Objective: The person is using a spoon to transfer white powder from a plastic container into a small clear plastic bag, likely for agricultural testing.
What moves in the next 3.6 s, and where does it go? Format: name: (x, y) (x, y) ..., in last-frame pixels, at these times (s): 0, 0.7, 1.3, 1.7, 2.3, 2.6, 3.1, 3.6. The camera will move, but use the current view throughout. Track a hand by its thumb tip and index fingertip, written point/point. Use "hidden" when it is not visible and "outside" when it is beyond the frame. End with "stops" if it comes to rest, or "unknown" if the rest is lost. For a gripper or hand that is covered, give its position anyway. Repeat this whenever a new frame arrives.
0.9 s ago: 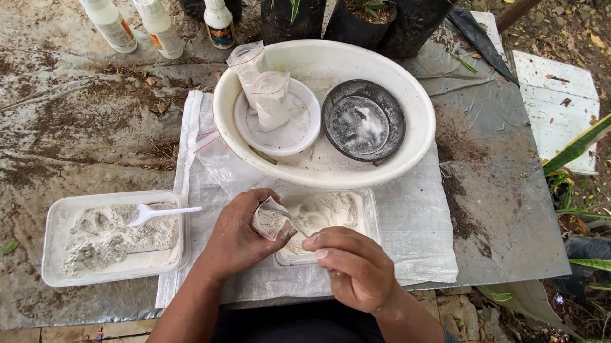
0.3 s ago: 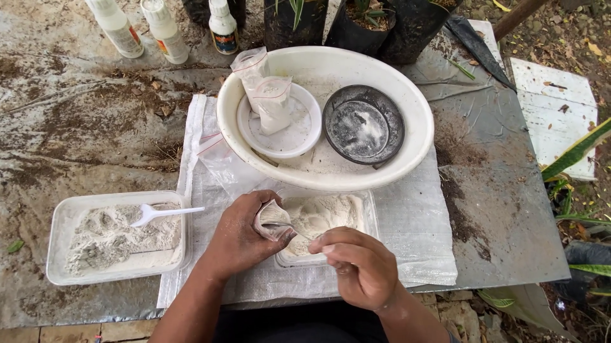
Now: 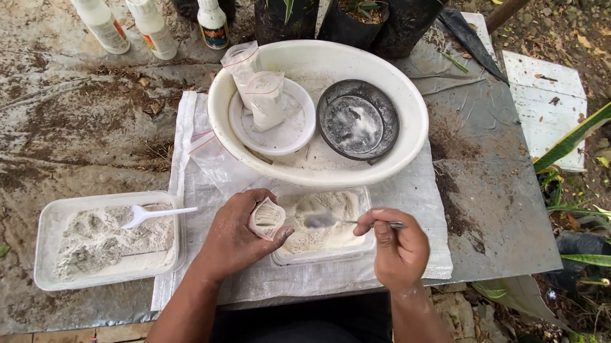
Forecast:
metal spoon: (351, 222) (368, 209) (313, 214) (357, 215) (352, 217) stops
small clear zip bag of powder: (266, 220) (267, 220) (268, 220) (267, 219) (257, 210) (256, 204) (246, 228) (240, 236)
left hand: (288, 231)/(275, 201) (287, 231)/(275, 202) (289, 229)/(275, 200) (289, 231)/(276, 200) (285, 225)/(260, 190) (272, 221)/(249, 177) (241, 246)/(238, 223) (214, 252)/(225, 239)
right hand: (378, 224)/(374, 217) (402, 209)/(402, 199) (356, 237)/(353, 233) (375, 212)/(380, 207) (269, 239)/(272, 221) (268, 223)/(265, 222) (268, 224)/(264, 232) (259, 230)/(260, 233)

